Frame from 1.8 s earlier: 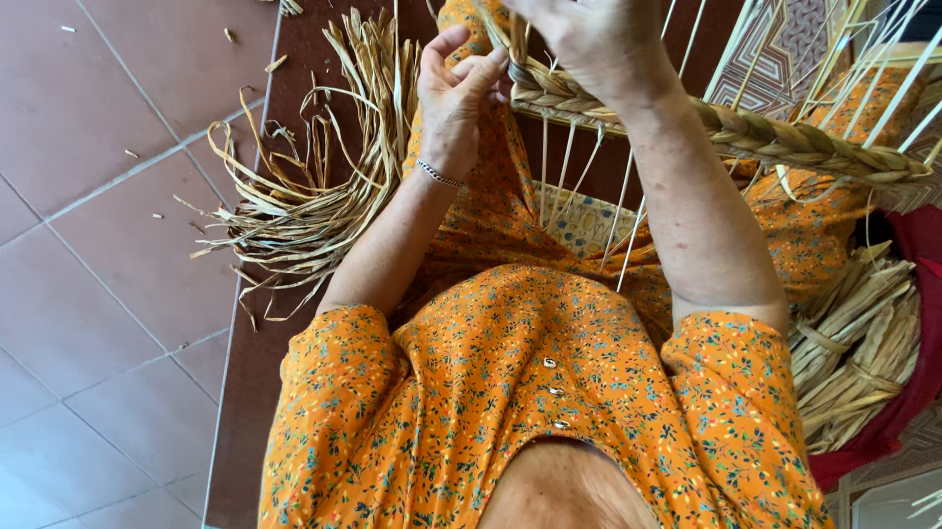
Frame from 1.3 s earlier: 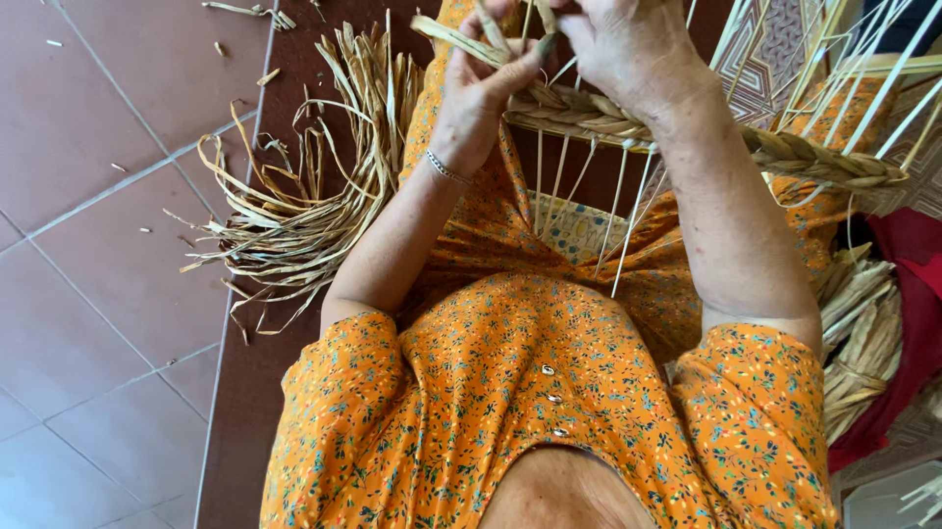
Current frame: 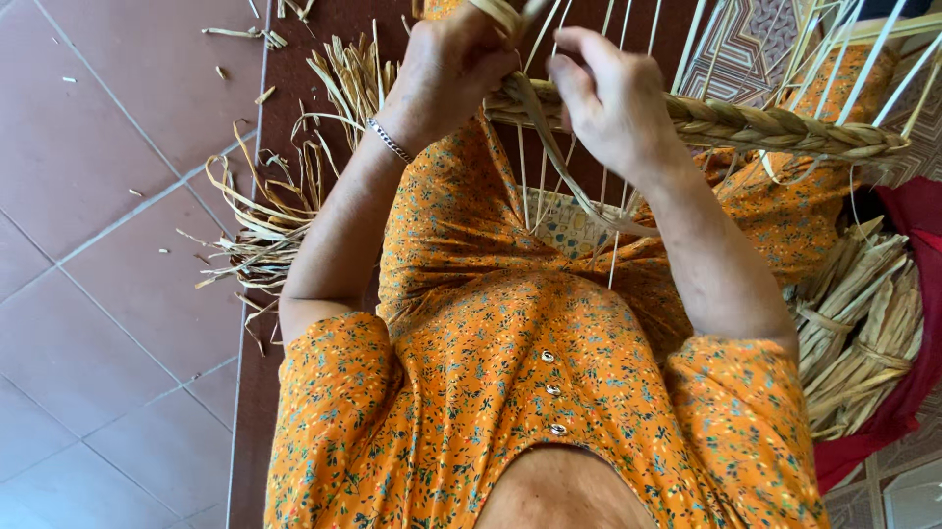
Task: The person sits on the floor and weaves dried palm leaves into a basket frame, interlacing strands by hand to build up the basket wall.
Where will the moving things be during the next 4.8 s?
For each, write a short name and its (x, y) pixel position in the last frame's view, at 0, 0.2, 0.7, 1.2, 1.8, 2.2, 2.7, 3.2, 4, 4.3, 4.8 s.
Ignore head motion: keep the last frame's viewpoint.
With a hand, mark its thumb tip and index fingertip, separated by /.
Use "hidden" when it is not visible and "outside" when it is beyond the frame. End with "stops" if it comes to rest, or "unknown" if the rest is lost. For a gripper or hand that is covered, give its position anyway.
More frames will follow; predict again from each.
woven basket frame with white spokes: (699, 121) (695, 121) (705, 120) (708, 124) (698, 96) (734, 119) (741, 129) (775, 136) (714, 116) (710, 117) (724, 122)
dried palm leaf weaving strands: (537, 118) (537, 123) (543, 133) (546, 137) (562, 161) (539, 186) (543, 189) (562, 213) (551, 203) (583, 176) (625, 25)
long dried palm leaf strip: hidden hidden hidden hidden hidden hidden hidden hidden (784, 124) (768, 158) (802, 162)
left hand: (508, 57)/(501, 36) (512, 47)/(499, 31) (527, 69)/(518, 57) (522, 59)/(519, 46) (514, 41)/(510, 30) (511, 58)/(502, 41) (510, 58)/(504, 49) (514, 69)/(516, 51) (513, 95)/(507, 92) (528, 55)/(505, 44) (536, 79)/(548, 49)
right hand: (557, 63)/(556, 46) (535, 33)/(527, 31) (545, 45)/(550, 44) (579, 81)/(590, 91) unknown

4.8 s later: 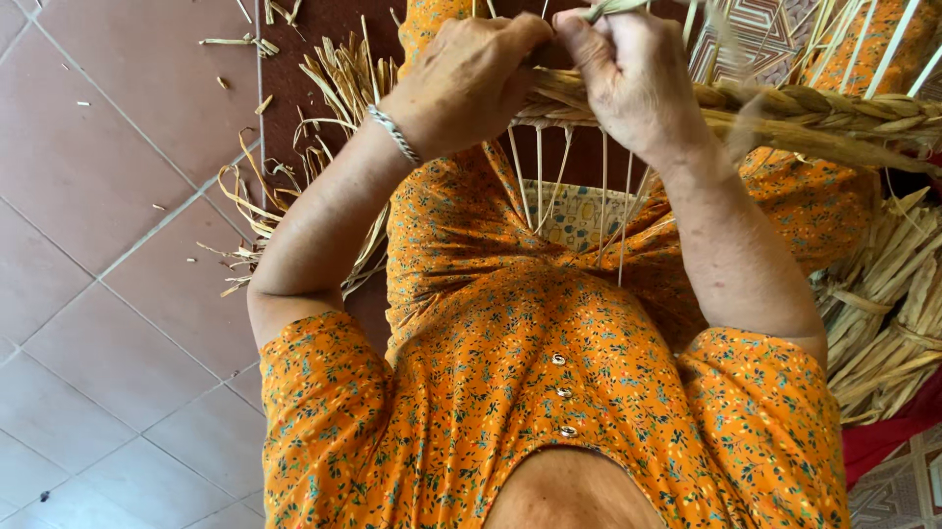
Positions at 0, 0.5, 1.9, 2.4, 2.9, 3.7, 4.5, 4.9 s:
woven basket frame with white spokes: (721, 106) (730, 105) (693, 107) (709, 104) (793, 104) (751, 106) (640, 100) (695, 102)
dried palm leaf weaving strands: (611, 9) (532, 55) (646, 61) (646, 54) (617, 45) (628, 73) (601, 41) (651, 58)
long dried palm leaf strip: (810, 144) (796, 174) hidden hidden hidden hidden hidden hidden
left hand: (522, 72)/(531, 40) (524, 58)/(525, 42) (563, 101)/(588, 58) (601, 88)/(570, 71) (572, 72)/(566, 52) (573, 34)/(562, 33) (575, 104)/(569, 64) (579, 53)/(581, 44)
right hand: (559, 20)/(567, 25) (550, 47)/(555, 49) (708, 51)/(721, 43) (696, 41)/(692, 49) (601, 65)/(655, 47) (619, 111)/(630, 106) (638, 48)/(678, 29) (697, 31)/(701, 64)

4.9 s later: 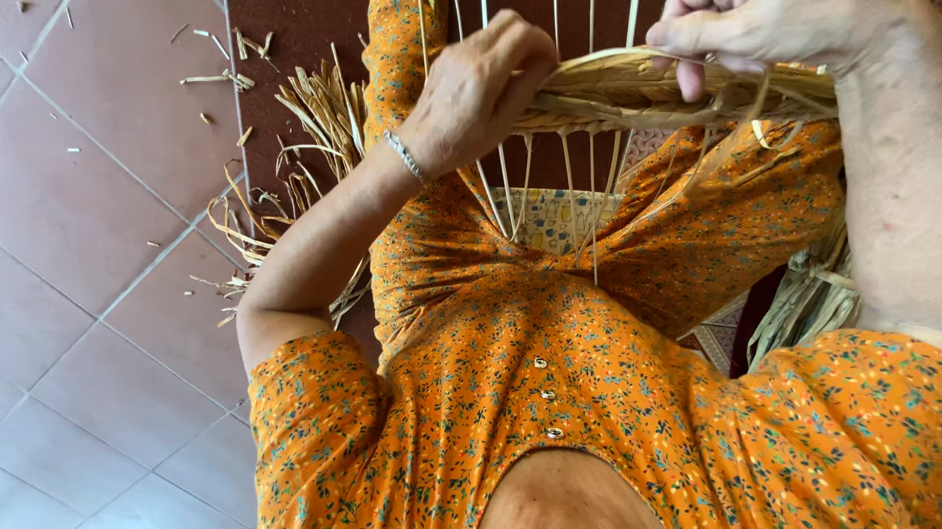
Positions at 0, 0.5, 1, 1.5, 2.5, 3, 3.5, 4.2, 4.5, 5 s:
woven basket frame with white spokes: (655, 100) (675, 92) (632, 103) (751, 93) (643, 106) (678, 89) (651, 115) (635, 113) (684, 92) (637, 116)
dried palm leaf weaving strands: (611, 62) (645, 58) (574, 65) (585, 98) (626, 81) (613, 49) (603, 68) (618, 92) (620, 102) (635, 107)
left hand: (539, 62)/(541, 53) (517, 52)/(521, 40) (526, 26)/(533, 24) (544, 32)/(531, 25) (550, 74)/(574, 46) (584, 95)/(546, 77) (580, 80)/(564, 66) (582, 39)/(560, 17) (570, 48)/(559, 54) (582, 89)/(590, 72)
right hand: (652, 32)/(662, 63) (752, 57)/(764, 61) (596, 58)/(628, 62) (598, 105)/(637, 114) (653, 82)/(680, 84) (645, 53)/(669, 60) (591, 76)/(630, 62) (645, 92)/(674, 93) (631, 145)/(660, 134) (660, 125)/(684, 109)

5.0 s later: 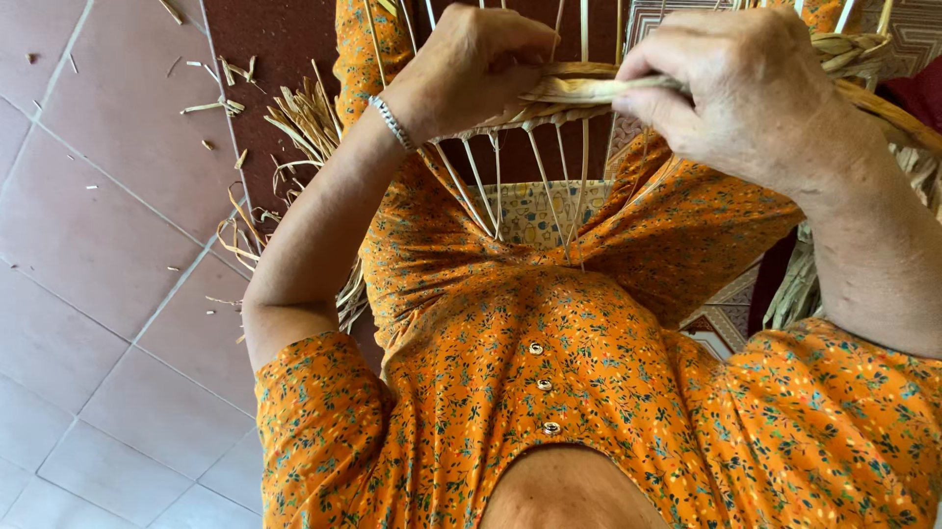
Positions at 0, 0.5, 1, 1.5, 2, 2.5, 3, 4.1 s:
woven basket frame with white spokes: (596, 100) (617, 88) (651, 79) (613, 97) (601, 96) (590, 97) (592, 102) (610, 112)
dried palm leaf weaving strands: (589, 91) (602, 53) (595, 30) (571, 40) (608, 75) (587, 66) (582, 50) (613, 96)
left hand: (536, 80)/(543, 61) (541, 56)/(543, 49) (579, 63)/(536, 63) (542, 72)/(532, 67) (541, 34)/(522, 47) (541, 34)/(538, 31) (559, 79)/(550, 64) (587, 21)/(582, 13)
right hand: (613, 107)/(636, 88) (636, 52)/(627, 37) (634, 17)/(646, 36) (574, 50)/(621, 39) (655, 78)/(687, 70) (620, 93)/(637, 80) (646, 1)/outside (635, 89)/(682, 99)

